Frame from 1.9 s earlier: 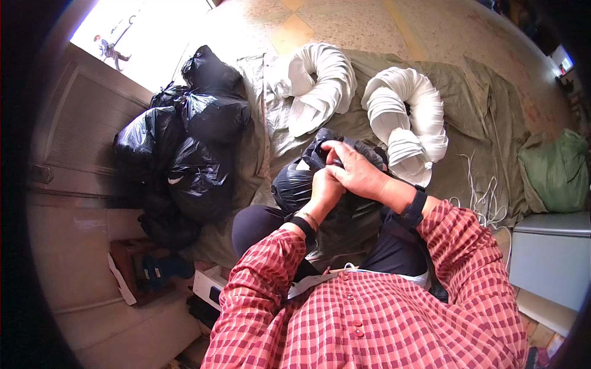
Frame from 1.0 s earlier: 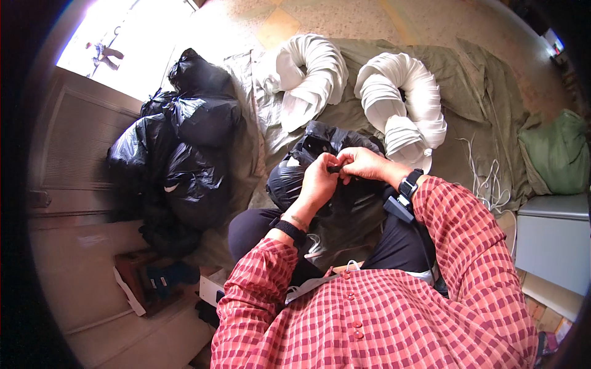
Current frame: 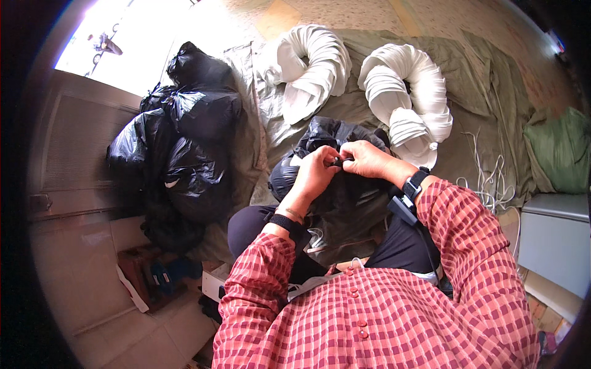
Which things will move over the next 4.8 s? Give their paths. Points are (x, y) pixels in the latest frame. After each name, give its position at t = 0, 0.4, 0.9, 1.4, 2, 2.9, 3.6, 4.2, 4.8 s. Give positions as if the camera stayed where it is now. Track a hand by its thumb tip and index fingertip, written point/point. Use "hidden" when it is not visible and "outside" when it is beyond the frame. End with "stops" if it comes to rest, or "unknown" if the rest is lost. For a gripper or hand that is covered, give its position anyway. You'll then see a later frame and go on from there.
tied black plastic bag: (323, 166) (323, 166) (325, 165) (319, 163) (322, 153) (223, 77) stops
left hand: (338, 170)/(336, 157) (336, 169)/(334, 160) (336, 162)/(332, 165) (326, 155)/(321, 157) (304, 143)/(307, 140) (268, 144)/(270, 142) unknown
right hand: (344, 166)/(344, 159) (345, 169)/(344, 164) (342, 167)/(343, 162) (339, 181)/(340, 174) (357, 192)/(359, 184) (378, 184)/(377, 178) (417, 162)/(419, 161) (415, 121)/(411, 122) (384, 120)/(388, 112)

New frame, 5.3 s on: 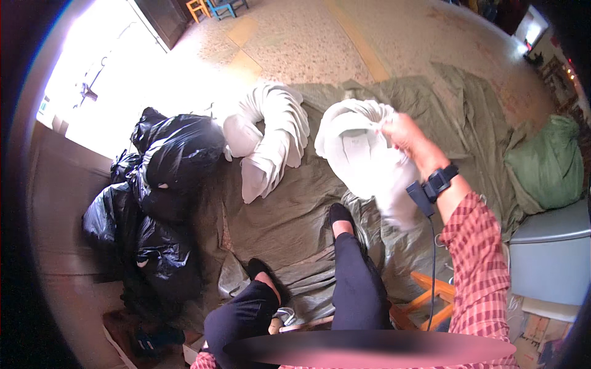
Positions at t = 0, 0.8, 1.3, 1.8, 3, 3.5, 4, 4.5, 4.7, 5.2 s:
strung stack of white shoe uppers: (369, 157) (278, 324) (280, 284) (262, 250) (266, 243) (267, 256) (293, 264) (272, 239) (282, 236) (296, 264)
right hand: (378, 130)/(378, 134) (239, 320)/(241, 308) (263, 245)/(273, 240) (282, 231)/(290, 227) (273, 277)/(274, 269) (305, 212)/(313, 206) (282, 220)/(293, 211) (307, 226)/(314, 217) (303, 250)/(304, 241) (275, 281)/(279, 270)

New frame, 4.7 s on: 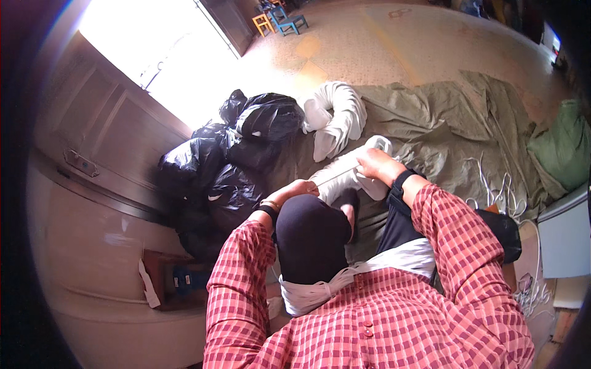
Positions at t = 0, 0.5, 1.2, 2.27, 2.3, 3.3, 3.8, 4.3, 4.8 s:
strung stack of white shoe uppers: (344, 175) (353, 191) (358, 240) stops
strung stack of white shoe uppers: (340, 114) (340, 114) (340, 114) (340, 114) (340, 114) (351, 117) (429, 163) (417, 177) (417, 177)
left hand: (316, 193)/(316, 193) (288, 164)/(282, 174) (314, 190)/(312, 189) (314, 165)/(309, 162) (319, 168)/(313, 164) (360, 128)/(358, 130) (452, 156)/(446, 162) (342, 201)/(338, 196) (333, 161)/(331, 166)
right hand: (361, 168)/(361, 165) (343, 172)/(345, 169) (344, 213)/(341, 211) (393, 189)/(393, 189) (398, 189)/(396, 189) (428, 195)/(423, 193) (405, 201)/(409, 187) (394, 199)/(398, 183) (420, 182)/(421, 181)

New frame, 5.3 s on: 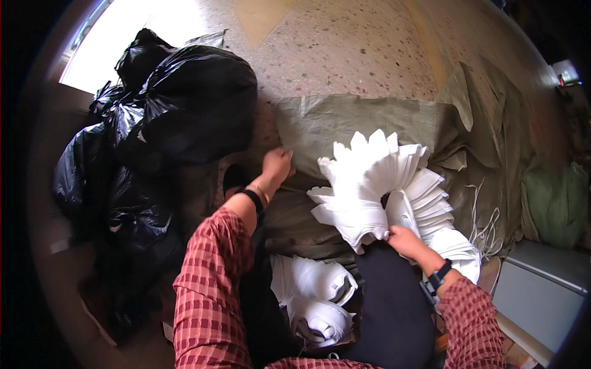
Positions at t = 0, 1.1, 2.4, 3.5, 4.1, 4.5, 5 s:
tied black plastic bag: (199, 106) (199, 106) (235, 89) (413, 86) (245, 119) (228, 139) (228, 139)
olive green tarp: (397, 134) (340, 116) (383, 116) (303, 118) (371, 120) stops
left hand: (295, 149)/(294, 153) (231, 152)/(231, 153) (279, 151)/(281, 147) (157, 117)/(152, 120) (231, 209)/(228, 199) (239, 289)/(229, 270) outside/(291, 359)
right hand: (387, 237)/(390, 232) (392, 252)/(390, 238) (256, 77)/(250, 53) (434, 7)/outside (187, 87)/(185, 70) (295, 303)/(293, 290) (375, 365)/(371, 360)

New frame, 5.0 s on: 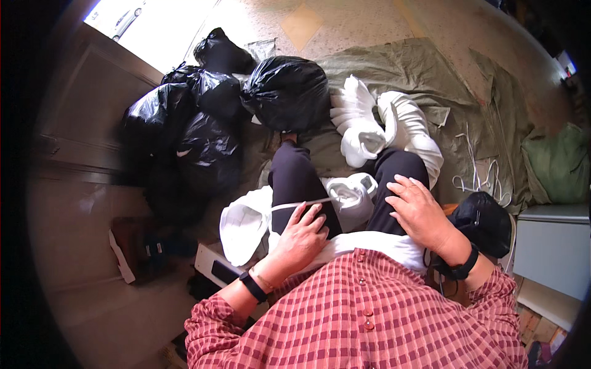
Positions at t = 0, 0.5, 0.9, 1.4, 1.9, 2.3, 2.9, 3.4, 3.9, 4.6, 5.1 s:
strung stack of white shoe uppers: (349, 198) (343, 205) (346, 205) (338, 178) (344, 177) (358, 177) (361, 192) (335, 183) (328, 198) (343, 193) (334, 189)
left hand: (324, 243)/(324, 230) (343, 211)/(357, 205) (336, 193)/(346, 184) (309, 179)/(311, 181) (321, 223)/(325, 201) (343, 219)/(344, 200) (354, 238)/(352, 209) (338, 242)/(339, 229) (329, 241)/(335, 228) (343, 248)/(353, 228) (343, 247)/(343, 230)
right hand: (396, 214)/(391, 200) (352, 243)/(352, 242) (341, 248)/(340, 252) (347, 198)/(345, 199) (364, 171)/(365, 165) (378, 171)/(374, 166) (389, 181)/(378, 177) (355, 222)/(375, 185) (453, 194)/(465, 190) (420, 237)/(424, 218) (348, 234)/(364, 196)

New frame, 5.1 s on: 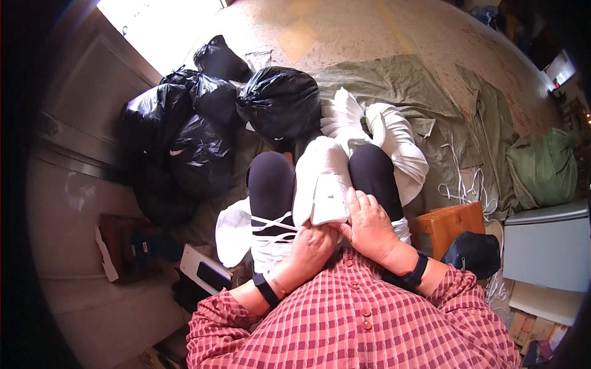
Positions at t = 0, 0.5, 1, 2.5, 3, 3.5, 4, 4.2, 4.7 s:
strung stack of white shoe uppers: (322, 183) (322, 185) (326, 183) (330, 186) (333, 193) (333, 193) (334, 191) (332, 193) (323, 207)
black zip pouch: (473, 255) (470, 254) (460, 259) (467, 261) stops
white shoelace: (273, 222) (273, 222) (273, 222) (273, 222) (273, 222) (273, 222) (288, 222) (297, 245) (258, 284)
left hand: (330, 240)/(331, 224) (324, 231)/(331, 221) (318, 232)/(329, 215) (316, 232)/(307, 209) (302, 258)/(295, 238) (279, 251)/(273, 239) (282, 230)/(276, 228) (292, 264)/(290, 261) (202, 286)/(211, 260)
right hand: (335, 225)/(351, 188) (483, 210)/(486, 203) (492, 229)/(488, 232) (350, 219)/(356, 180) (368, 261)/(369, 251) (366, 242)/(366, 216) (348, 209)/(340, 185) (350, 214)/(343, 189) (340, 257)/(343, 257)

